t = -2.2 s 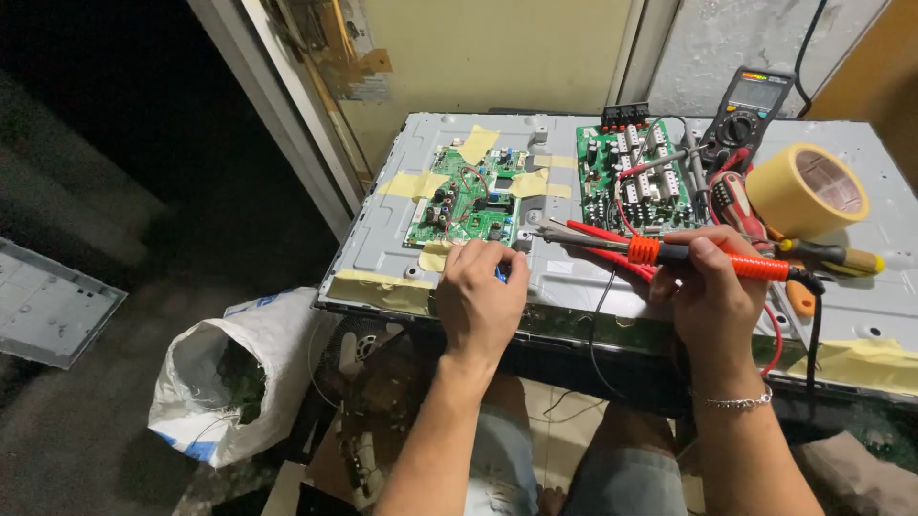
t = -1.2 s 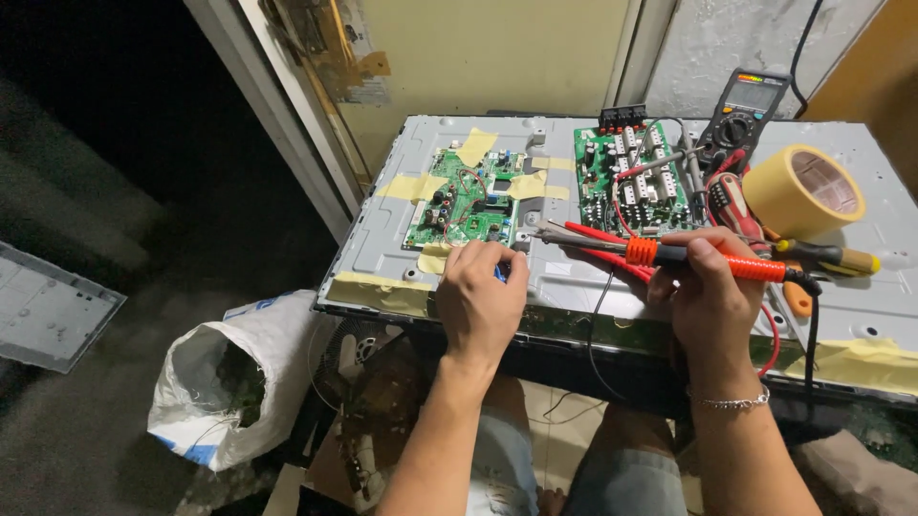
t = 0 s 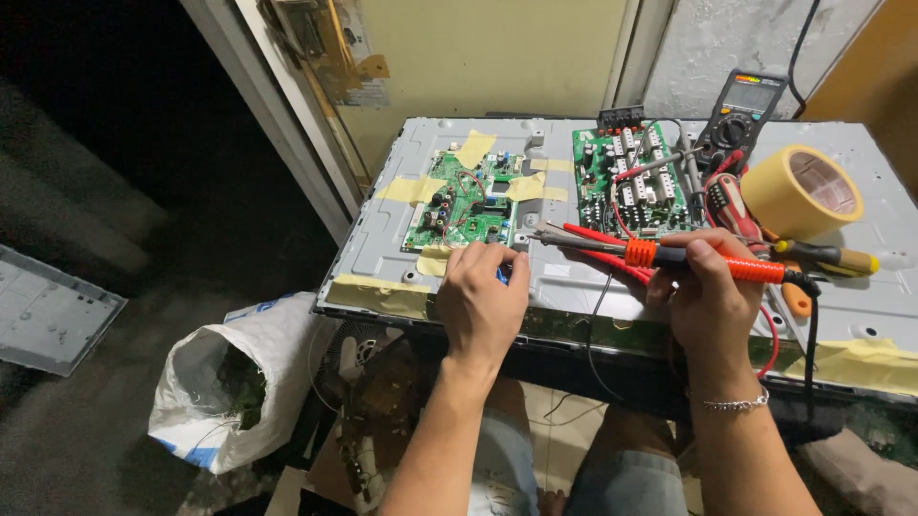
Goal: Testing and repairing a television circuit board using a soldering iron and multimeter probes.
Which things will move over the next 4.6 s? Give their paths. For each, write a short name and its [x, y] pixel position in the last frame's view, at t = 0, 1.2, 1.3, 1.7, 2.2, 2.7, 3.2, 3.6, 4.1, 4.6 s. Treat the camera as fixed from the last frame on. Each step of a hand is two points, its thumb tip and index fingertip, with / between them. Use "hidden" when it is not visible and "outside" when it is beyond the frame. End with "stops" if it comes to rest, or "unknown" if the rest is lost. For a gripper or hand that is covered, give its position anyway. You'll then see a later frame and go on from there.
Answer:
orange soldering iron: [668, 257] [668, 256] [668, 257] [668, 257] [668, 256] [669, 257] [669, 258] [668, 257] [682, 246] [717, 231]
blue solder spool: [502, 274] [503, 273] [504, 273] [504, 273] [504, 273] [503, 274] [505, 274] [501, 275] [465, 269] hidden
left hand: [518, 257]/[514, 269] [518, 256]/[515, 269] [517, 256]/[514, 269] [519, 255]/[514, 269] [519, 255]/[514, 269] [518, 256]/[515, 269] [523, 255]/[516, 268] [522, 257]/[513, 270] [485, 247]/[482, 255] [555, 194]/[555, 195]
right hand: [695, 242]/[665, 246] [693, 244]/[665, 247] [694, 245]/[665, 247] [695, 245]/[667, 248] [696, 244]/[668, 247] [696, 243]/[667, 249] [697, 245]/[668, 247] [697, 245]/[667, 248] [710, 242]/[682, 238] [754, 240]/[725, 222]

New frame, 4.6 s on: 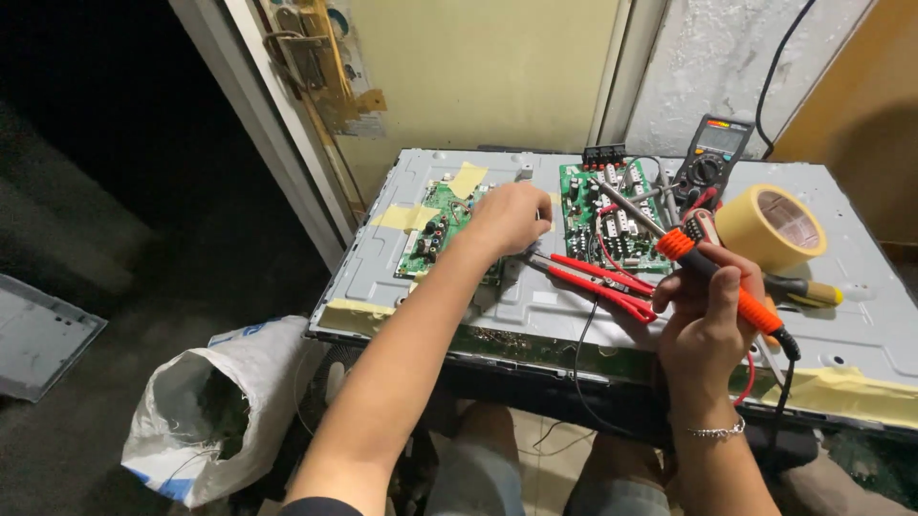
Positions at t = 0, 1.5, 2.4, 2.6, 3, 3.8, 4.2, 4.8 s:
orange soldering iron: [697, 262] [672, 292] [654, 299] [652, 300] stops
left hand: [547, 224]/[546, 225] [515, 274]/[517, 274] [519, 277]/[519, 280] stops
right hand: [731, 271]/[705, 255] [692, 288]/[671, 283] [672, 298]/[653, 289] [667, 300]/[650, 289] stops

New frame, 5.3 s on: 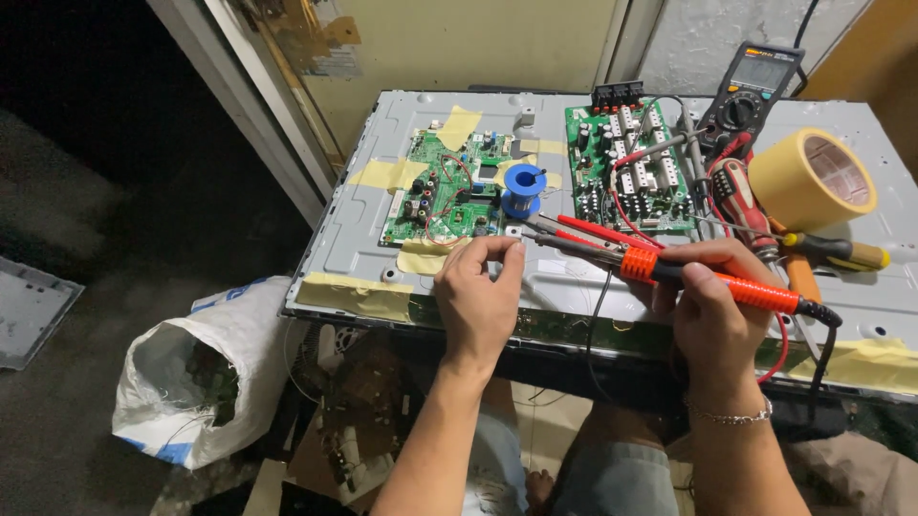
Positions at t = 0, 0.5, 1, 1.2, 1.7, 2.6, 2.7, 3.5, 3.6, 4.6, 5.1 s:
left hand: [516, 246]/[516, 249] [517, 247]/[517, 248] [517, 248]/[517, 248] [516, 248]/[516, 248] [519, 249]/[504, 249] [520, 247]/[504, 251] [520, 248]/[504, 252] [520, 246]/[506, 252] [520, 247]/[506, 252] [518, 249]/[504, 251] [496, 256]/[489, 254]

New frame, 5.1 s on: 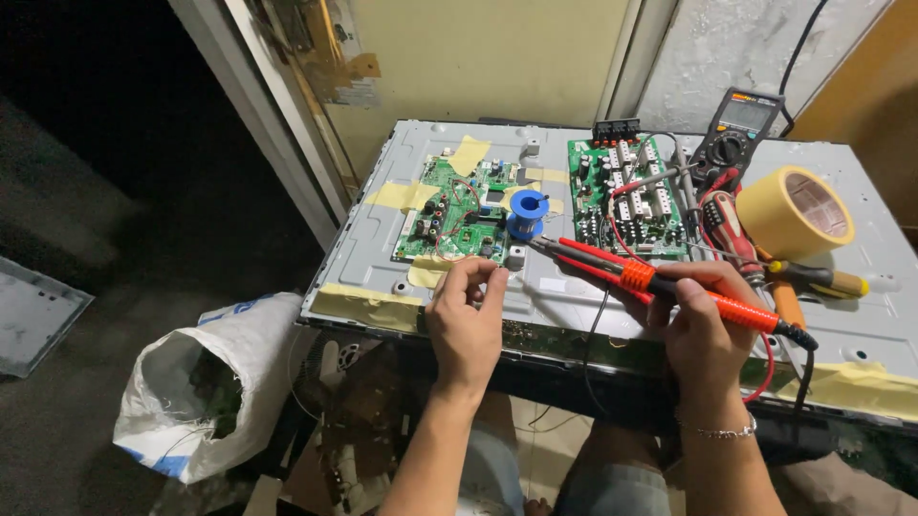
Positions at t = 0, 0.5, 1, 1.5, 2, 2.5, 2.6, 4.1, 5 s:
orange soldering iron: [664, 288] [665, 283] [665, 283] [665, 282] [667, 281] [686, 272] [681, 269] [880, 212] [868, 224]
left hand: [501, 273]/[494, 271] [480, 260]/[481, 259] [486, 252]/[486, 253] [489, 259]/[490, 256] [490, 242]/[486, 232] [500, 240]/[496, 228] [501, 241]/[495, 227] [434, 298]/[428, 286] [447, 310]/[443, 298]
right hand: [683, 288]/[663, 277] [685, 283]/[664, 274] [683, 281]/[664, 273] [686, 280]/[663, 272] [688, 279]/[667, 272] [714, 274]/[692, 254] [714, 273]/[692, 253] outside/[896, 214] [905, 225]/[912, 209]

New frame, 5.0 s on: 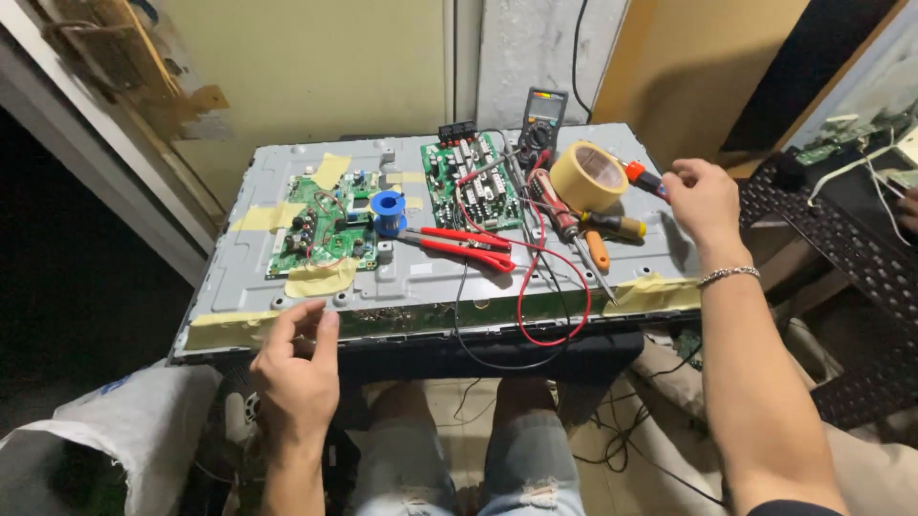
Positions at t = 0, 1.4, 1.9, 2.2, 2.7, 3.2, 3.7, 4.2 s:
red utility cutter: [460, 245] [675, 215] [648, 227] [665, 242] stops
right hand: [669, 179]/[673, 167] [688, 233]/[688, 218] [653, 234]/[657, 213] [491, 216]/[477, 206] [460, 216]/[454, 216] [473, 241]/[473, 227] [455, 236]/[462, 232] [462, 233]/[464, 230]

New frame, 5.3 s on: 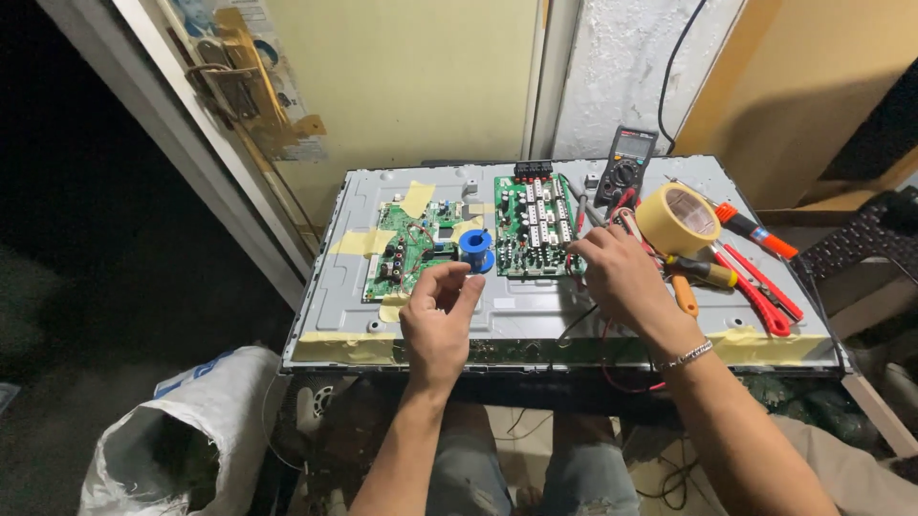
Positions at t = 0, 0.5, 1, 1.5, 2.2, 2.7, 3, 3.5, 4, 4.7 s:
left hand: [480, 279]/[467, 269] [460, 282]/[447, 274] [463, 297]/[460, 297] [478, 288]/[483, 283] [446, 305]/[460, 296] [435, 334]/[448, 322] [449, 340]/[451, 323] [479, 334]/[481, 331] [446, 339]/[453, 336] [475, 357]/[496, 350]
right hand: [593, 273]/[578, 258] [501, 311]/[487, 304] [541, 277]/[522, 272] [541, 282]/[524, 276] [519, 289]/[490, 280] [500, 303]/[487, 303] [497, 318]/[483, 311] [491, 329]/[482, 326] [520, 298]/[517, 298] [536, 301]/[537, 305]

